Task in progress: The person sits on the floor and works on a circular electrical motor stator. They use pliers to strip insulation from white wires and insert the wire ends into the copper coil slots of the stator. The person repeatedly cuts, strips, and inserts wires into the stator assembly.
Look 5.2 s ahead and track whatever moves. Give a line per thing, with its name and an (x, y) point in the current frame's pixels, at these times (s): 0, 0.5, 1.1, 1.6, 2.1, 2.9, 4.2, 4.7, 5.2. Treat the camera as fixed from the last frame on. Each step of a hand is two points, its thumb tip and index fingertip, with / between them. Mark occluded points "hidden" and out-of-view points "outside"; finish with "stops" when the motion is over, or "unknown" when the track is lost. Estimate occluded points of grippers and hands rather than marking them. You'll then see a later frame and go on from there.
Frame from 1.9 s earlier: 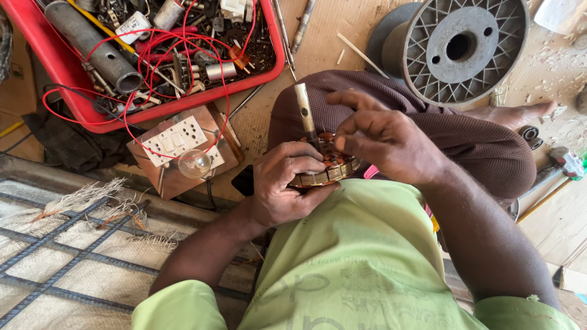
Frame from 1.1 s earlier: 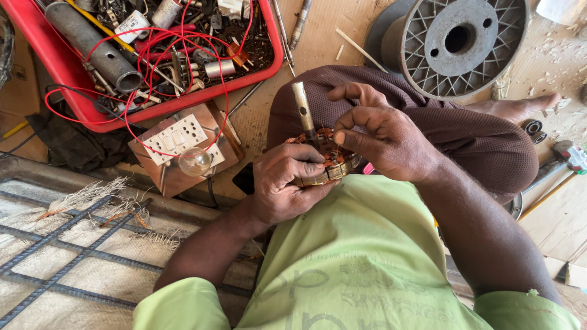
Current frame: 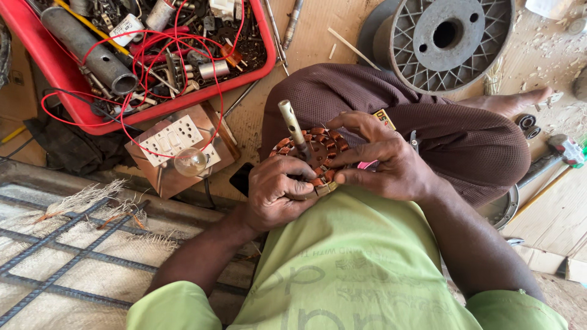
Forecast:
copper-wound motor stator with shaft: (310, 160) (305, 158) (299, 147) (334, 119) (446, 21) (430, 18) (436, 22) stops
left hand: (319, 189)/(303, 186) (322, 190)/(301, 187) (266, 103)/(261, 90) (336, 57)/(340, 63) outside (452, 2)/outside (427, 46)/(429, 41) (413, 52)/(410, 33) (424, 71)/(430, 60)
right hand: (340, 184)/(333, 165) (336, 177)/(330, 162) (339, 165)/(339, 135) (372, 160)/(386, 93) (420, 110)/(458, 52) (430, 101)/(443, 64) (541, 69)/(543, 66) (428, 76)/(437, 67) (429, 81)/(439, 73)

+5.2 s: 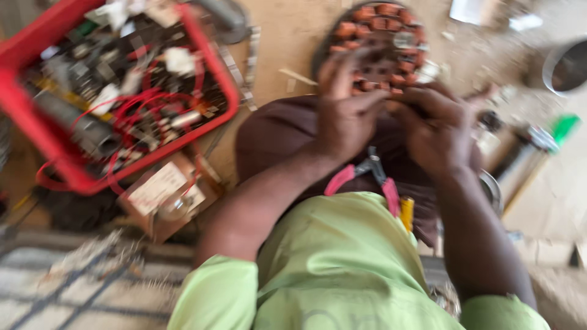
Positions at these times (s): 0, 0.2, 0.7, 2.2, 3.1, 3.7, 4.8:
bundle of cream wire sleeves: hidden hidden hidden (457, 68) (393, 162) (396, 174) (304, 137)
left hand: (386, 100)/(388, 91) (388, 104)/(388, 95) (228, 101)/(227, 95) (314, 116)/(312, 106) (385, 176)/(381, 164) (378, 174)/(374, 168) (285, 139)/(282, 125)
right hand: (393, 108)/(399, 99) (397, 111)/(401, 105) (441, 174)/(441, 170) (471, 82)/(472, 82) (393, 171)/(380, 159) (407, 166)/(402, 157) (397, 190)/(403, 143)

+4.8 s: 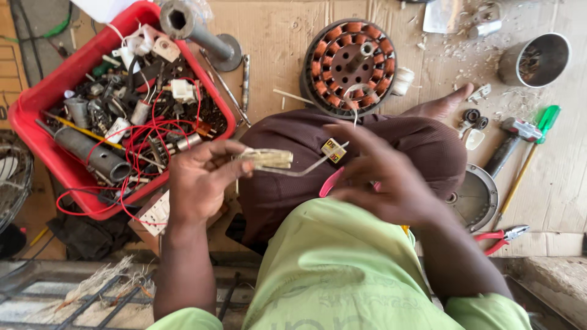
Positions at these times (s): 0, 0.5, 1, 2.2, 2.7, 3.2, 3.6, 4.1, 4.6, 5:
red-handled wire stripper: (341, 178) (341, 178) (341, 178) (347, 176) (355, 167) (448, 170) (413, 178) (367, 179) (362, 176) (362, 176)
bundle of cream wire sleeves: (266, 159) (214, 121) (209, 131) (260, 111) stops
long white wire sleeve: (312, 168) (307, 162) (315, 150) (285, 177) (291, 178) (294, 180) (299, 186) (305, 187) stops
left hand: (246, 164)/(242, 151) (200, 127)/(192, 122) (217, 133)/(185, 106) (280, 185)/(285, 180) (287, 187)/(290, 184) (290, 186)/(293, 182) (290, 179)/(299, 176) (297, 183)/(305, 180) (296, 185)/(307, 183) (296, 188)/(306, 183)
right hand: (352, 197)/(349, 152) (385, 190)/(373, 187) (411, 187)/(404, 176) (360, 186)/(371, 168) (371, 182)/(369, 156) (453, 183)/(460, 163) (400, 189)/(405, 159) (345, 210)/(349, 168) (343, 212)/(346, 165) (342, 213)/(345, 164)

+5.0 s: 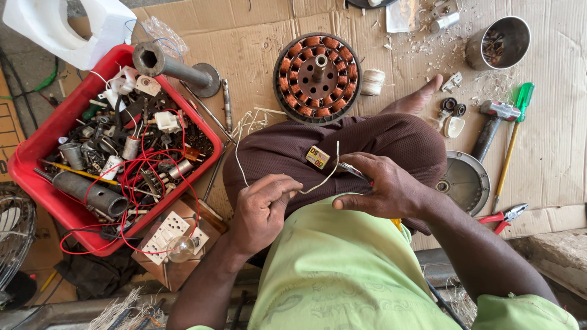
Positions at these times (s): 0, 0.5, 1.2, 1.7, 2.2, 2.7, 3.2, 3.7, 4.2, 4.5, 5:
red-handled wire stripper: (355, 171) (348, 172) (348, 173) (377, 150) (329, 156) (315, 159) (313, 162) (314, 162) (318, 162) (318, 163) (331, 167)
long white wire sleeve: (299, 191) (296, 189) (290, 185) (198, 162) (247, 154) (277, 188) (280, 192) (284, 187) (288, 189) stops
left hand: (290, 190)/(298, 184) (310, 188)/(315, 165) (330, 180)/(343, 162) (179, 139)/(156, 124) (247, 148)/(252, 129) (288, 168)/(305, 138) (292, 170)/(309, 140) (295, 169)/(303, 128) (301, 172)/(315, 151) stops
right hand: (337, 209)/(336, 161) (335, 205)/(336, 166) (337, 196)/(335, 168) (359, 178)/(357, 153) (314, 190)/(315, 156) (305, 197)/(300, 144) (303, 205)/(294, 145) (305, 203)/(295, 142) (309, 204)/(301, 148) (308, 204)/(300, 148) (319, 192)/(320, 155)

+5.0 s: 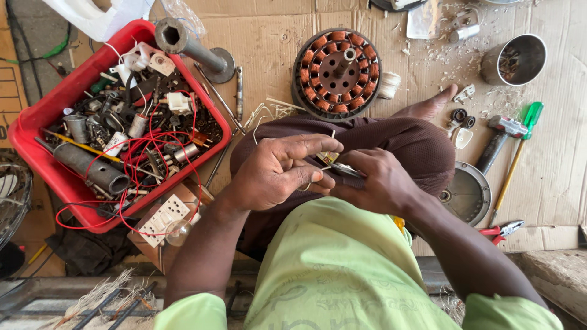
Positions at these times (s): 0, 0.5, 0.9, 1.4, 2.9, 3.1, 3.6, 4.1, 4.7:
red-handled wire stripper: (346, 171) (378, 197) stops
long white wire sleeve: (302, 188) (261, 154) (261, 159) (258, 163) (290, 177) stops
short white sleeve piece: (333, 137) (329, 149) (329, 173) (333, 180) (333, 78) (332, 81) stops
left hand: (316, 172)/(333, 149) (323, 166)/(331, 157) (321, 177)/(330, 164) (325, 183)/(335, 171) (338, 82)/(318, 70) (338, 85)/(318, 69) (337, 87)/(317, 67) stops
right hand: (329, 195)/(334, 158) (382, 197)/(392, 159) (354, 108)/(364, 91) (350, 102)/(355, 95) (338, 109)/(340, 99) (339, 109)/(341, 98) (338, 110)/(340, 101) stops

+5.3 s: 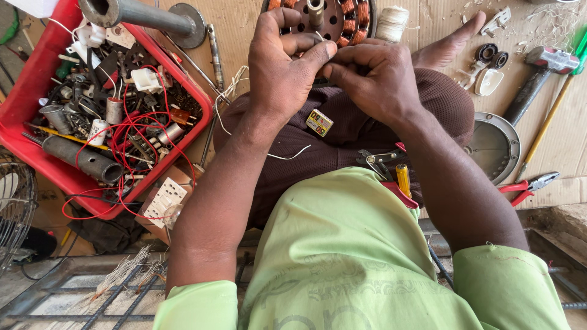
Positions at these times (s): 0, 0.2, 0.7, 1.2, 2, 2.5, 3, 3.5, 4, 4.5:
short white sleeve piece: (320, 36) (319, 35) (327, 43) (329, 46) (325, 48) (323, 48) (320, 47) (326, 51) (327, 54) hidden
left hand: (330, 44)/(302, 20) (328, 44)/(298, 18) (337, 50)/(308, 21) (334, 54)/(307, 16) (333, 53)/(308, 14) (329, 50)/(302, 13) (327, 51)/(298, 11) (331, 55)/(301, 15) stops
right hand: (328, 70)/(333, 58) (331, 71)/(336, 55) (334, 66)/(338, 54) (338, 68)/(341, 56) (335, 71)/(339, 55) (329, 83)/(338, 56) (321, 98)/(335, 60) (320, 99)/(333, 59) (341, 66)/(345, 46) (332, 59)/(337, 46)

